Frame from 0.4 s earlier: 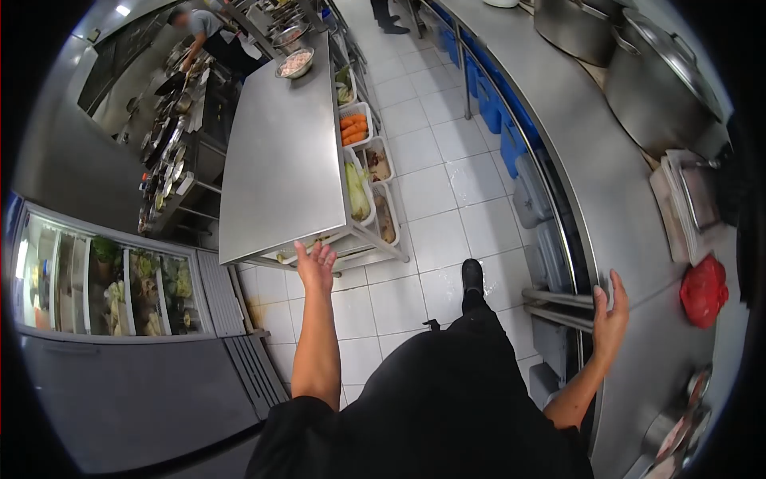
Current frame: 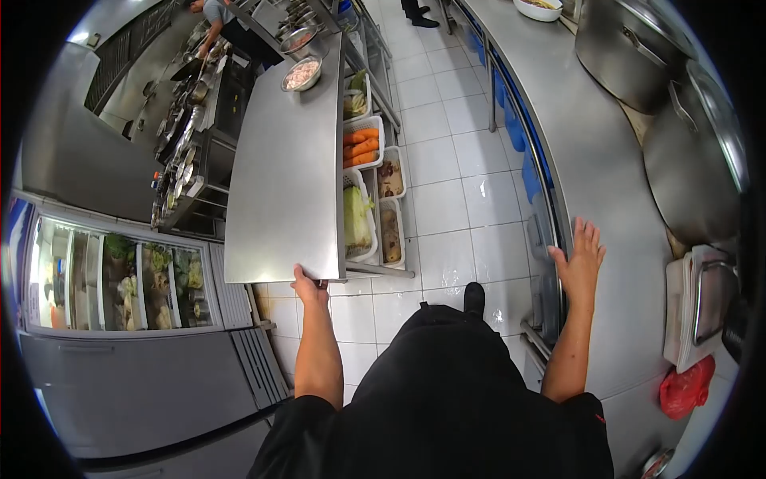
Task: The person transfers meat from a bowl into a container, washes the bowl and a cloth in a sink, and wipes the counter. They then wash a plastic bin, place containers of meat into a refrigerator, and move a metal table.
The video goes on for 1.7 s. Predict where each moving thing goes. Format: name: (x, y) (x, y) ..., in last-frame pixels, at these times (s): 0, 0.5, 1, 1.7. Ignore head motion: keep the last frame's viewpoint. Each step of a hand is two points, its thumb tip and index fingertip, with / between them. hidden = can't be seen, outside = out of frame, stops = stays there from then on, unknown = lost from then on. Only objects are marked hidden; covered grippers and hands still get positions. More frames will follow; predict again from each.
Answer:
left hand: (294, 264)/(299, 269) (289, 263)/(295, 266) (287, 262)/(296, 263) (289, 266)/(291, 282)
right hand: (557, 250)/(581, 219) (565, 239)/(578, 206) stops

